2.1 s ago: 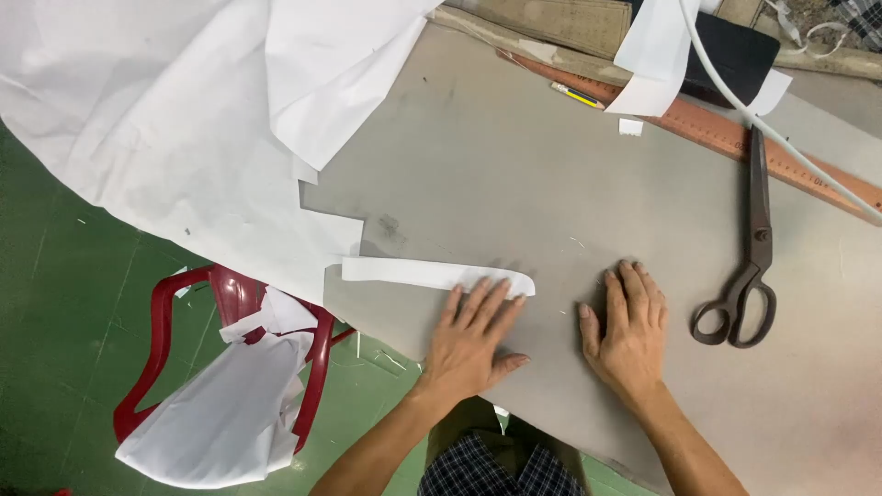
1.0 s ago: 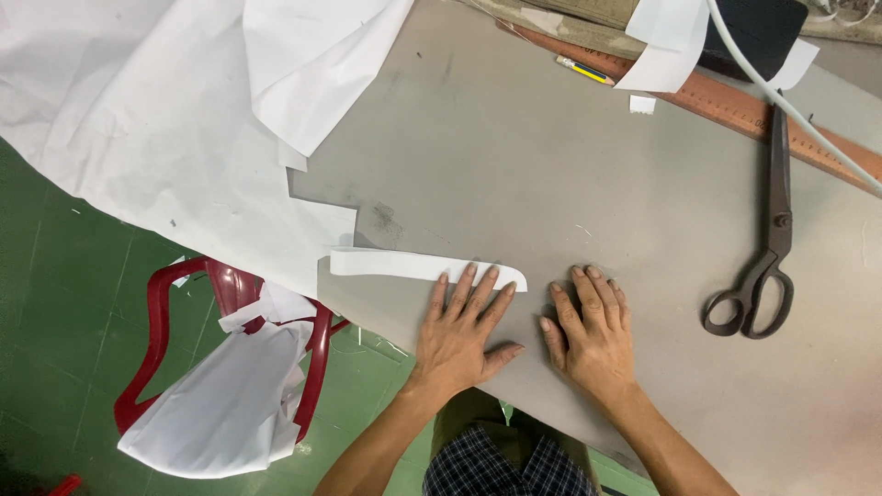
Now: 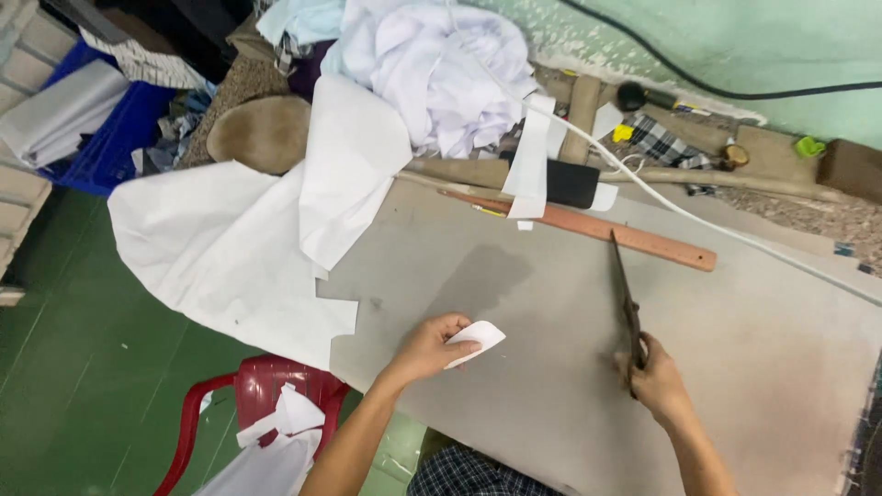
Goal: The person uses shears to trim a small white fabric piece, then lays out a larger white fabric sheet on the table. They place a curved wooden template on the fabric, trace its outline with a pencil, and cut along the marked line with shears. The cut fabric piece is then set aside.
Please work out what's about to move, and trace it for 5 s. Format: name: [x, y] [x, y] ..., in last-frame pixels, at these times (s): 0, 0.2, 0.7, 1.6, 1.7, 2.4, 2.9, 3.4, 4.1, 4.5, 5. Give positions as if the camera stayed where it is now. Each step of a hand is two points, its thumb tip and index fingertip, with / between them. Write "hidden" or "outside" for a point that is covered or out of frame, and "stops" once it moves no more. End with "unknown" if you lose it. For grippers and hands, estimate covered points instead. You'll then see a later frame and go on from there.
narrow white fabric strip with rounded end: [475, 339] [512, 347] [504, 349] [449, 338] [436, 300] [450, 279] [469, 276] [466, 271] [469, 269] stops
large dark metal shears: [630, 311] [664, 324] [620, 290] [635, 285] [609, 304] [516, 349] [529, 352] [534, 344] stops
left hand: [478, 345]/[473, 343] [513, 352]/[514, 348] [492, 388]/[480, 353] [508, 342]/[510, 352] [482, 295]/[491, 314] [491, 279]/[492, 277] [511, 280]/[512, 275] [517, 276]/[518, 270] [518, 276]/[511, 278] stops
right hand: [619, 353]/[630, 338] [640, 375]/[636, 352] [530, 349]/[573, 327] [543, 373]/[574, 322] [531, 407]/[553, 316] [491, 442]/[487, 372] [493, 433]/[497, 382] [490, 417]/[500, 380] [499, 412]/[506, 378] stops

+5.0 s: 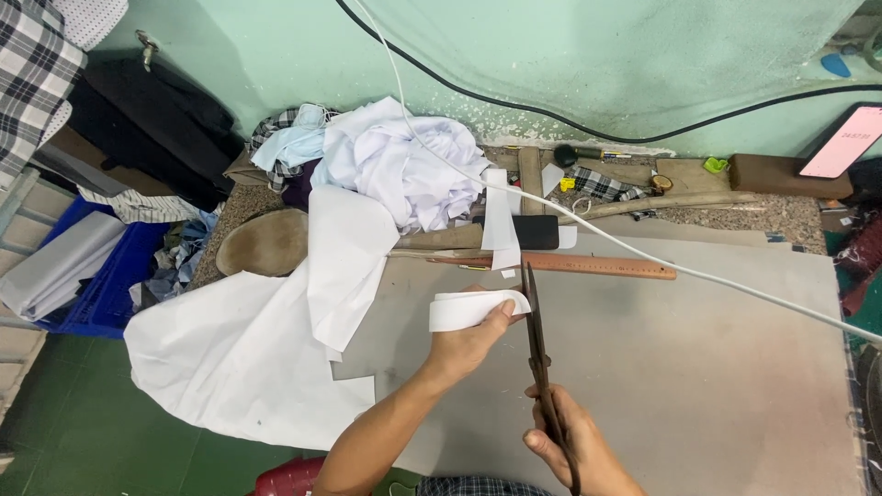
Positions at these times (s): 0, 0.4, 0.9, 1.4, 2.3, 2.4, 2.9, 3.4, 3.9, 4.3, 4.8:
right hand: [527, 434]/[524, 398] [527, 433]/[526, 402] [528, 431]/[529, 404] [531, 429]/[533, 402] [531, 431]/[533, 402] [531, 431]/[535, 402] [532, 433]/[535, 402] [533, 430]/[537, 404] stops

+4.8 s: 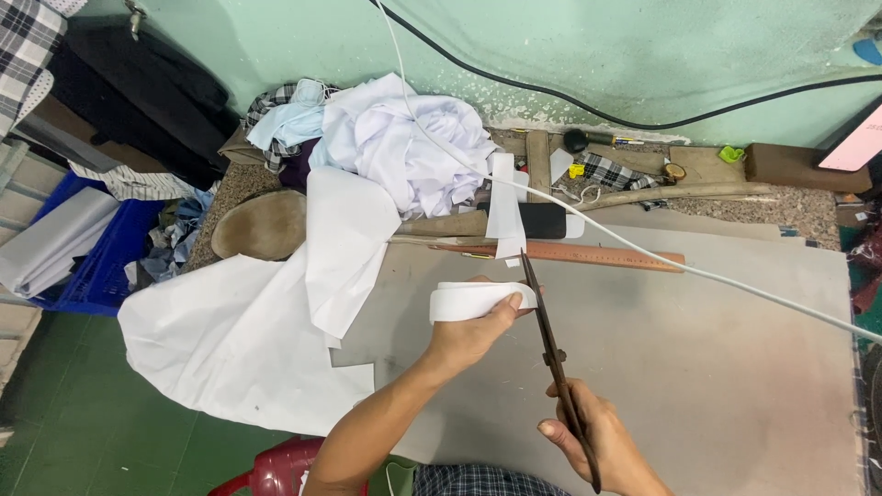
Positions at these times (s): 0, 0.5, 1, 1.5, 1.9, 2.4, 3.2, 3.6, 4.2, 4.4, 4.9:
narrow white fabric strip with rounded end: [477, 300] [477, 300] [478, 301] [478, 301] [470, 304] [400, 334] [377, 340] [305, 332] [505, 374] stops
large dark metal shears: [554, 358] [556, 358] [558, 359] [559, 360] [565, 370] [671, 338] [676, 333] stops
left hand: [516, 298]/[505, 302] [517, 300]/[505, 305] [518, 300]/[509, 307] [518, 302]/[509, 309] [509, 314]/[498, 320] [440, 330]/[450, 346] [397, 330]/[402, 330] [328, 315]/[335, 320] [563, 403]/[572, 407] [582, 469]/[575, 451] [555, 440]/[550, 394]
right hand: [544, 424]/[549, 398] [546, 424]/[552, 398] [549, 422]/[555, 401] [551, 422]/[557, 401] [567, 431]/[571, 416] [662, 382]/[677, 374] [485, 495]/[461, 438] [518, 343]/[537, 308] [619, 420]/[618, 404] [613, 412]/[620, 392] [607, 412]/[613, 400]

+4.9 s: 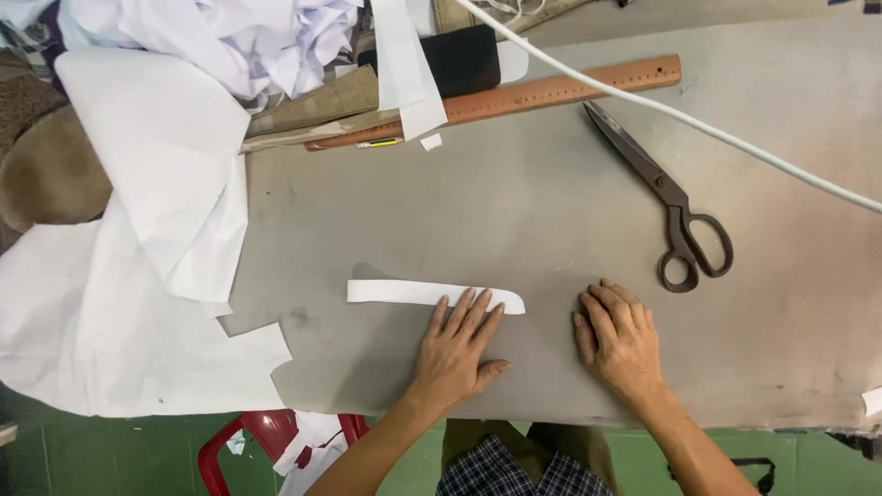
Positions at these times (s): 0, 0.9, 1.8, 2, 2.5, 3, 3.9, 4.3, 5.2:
narrow white fabric strip with rounded end: [433, 293] [433, 293] [433, 293] [433, 293] [416, 310] [438, 312] [458, 163] [427, 85] [427, 85]
large dark metal shears: [667, 193] [667, 193] [667, 193] [667, 193] [667, 193] [667, 193] [642, 150] [646, 133] [673, 168]
large white fabric sheet: [138, 262] [138, 262] [138, 262] [138, 262] [138, 262] [138, 262] [138, 262] [138, 262] [209, 306]
left hand: [513, 363]/[502, 305] [523, 359]/[509, 304] [495, 364]/[482, 338] [489, 312]/[483, 299] [488, 300]/[490, 306] [522, 357]/[500, 306] [459, 130]/[457, 138] [498, 262]/[481, 238] outside
right hand: [578, 313]/[584, 297] [568, 313]/[578, 297] [569, 314]/[577, 296] [571, 311]/[577, 296] [572, 310]/[578, 294] [569, 312]/[577, 295] [659, 184]/[671, 154] [659, 172]/[672, 136] [264, 490]/[282, 444]

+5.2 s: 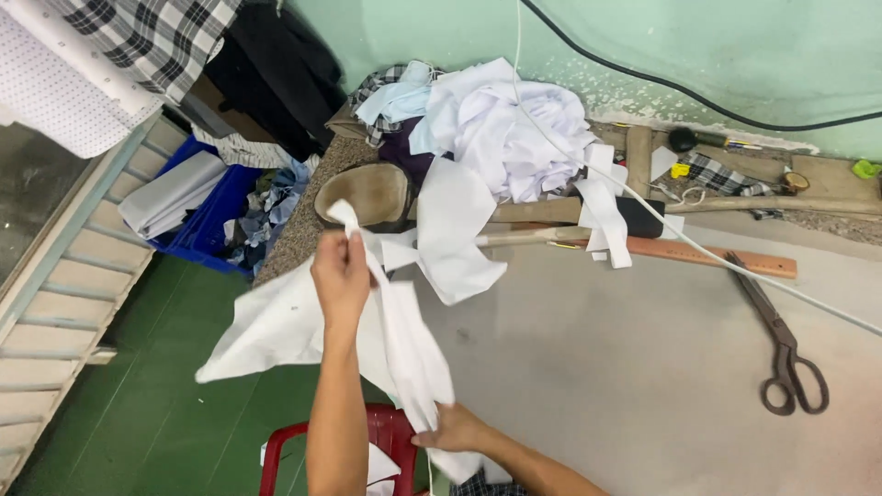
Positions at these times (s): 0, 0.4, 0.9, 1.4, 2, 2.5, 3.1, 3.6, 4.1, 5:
large white fabric sheet: [386, 310] [494, 238] [580, 261] [585, 256] [556, 276] [552, 277] [529, 277] [525, 278] [517, 274] [491, 297]
left hand: [353, 236]/[353, 248] [603, 260]/[608, 214] [467, 342]/[460, 311] [481, 343]/[474, 314] [429, 298]/[416, 276] [482, 345]/[472, 312] [441, 346]/[432, 324] [448, 336]/[418, 304] [564, 373]/[552, 380] [597, 360]/[591, 321]
right hand: [412, 442]/[421, 421] [587, 323]/[582, 328] [696, 337]/[724, 332] [720, 328]/[733, 329] [709, 393]/[725, 381] [636, 393]/[659, 362] [653, 336]/[675, 317] [599, 327]/[628, 303] [578, 324]/[595, 294] [539, 242]/[530, 236]

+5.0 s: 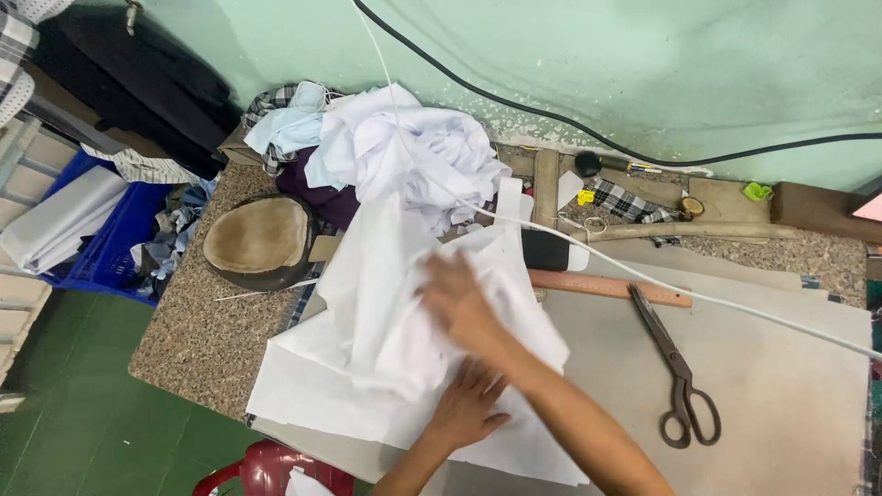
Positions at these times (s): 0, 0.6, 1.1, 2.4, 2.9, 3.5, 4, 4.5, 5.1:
narrow white fabric strip with rounded end: hidden [512, 266] [512, 266] [512, 266] [512, 266] [699, 416] [597, 346] [587, 382] [587, 382]
large white fabric sheet: [407, 344] [404, 348] [403, 354] [427, 314] stops
curved wooden template: hidden [472, 283] [472, 283] [482, 386] [498, 415] [492, 412] [488, 412] stops
short yellow and black pencil: hidden hidden hidden hidden [660, 480] [701, 446] [665, 469] [630, 492] [632, 491]
left hand: [509, 413]/[504, 370] [488, 482]/[510, 436] [437, 466]/[477, 461] [432, 437]/[427, 398] [478, 394]/[499, 391] [476, 425]/[483, 422] [467, 426]/[480, 428] stops
right hand: [438, 302]/[427, 296] [488, 342]/[469, 325] [517, 324]/[522, 318] [568, 446]/[573, 448] [650, 458]/[663, 445] [690, 433]/[694, 440] [664, 345]/[647, 362] [625, 472]/[636, 468] [627, 469]/[640, 469]

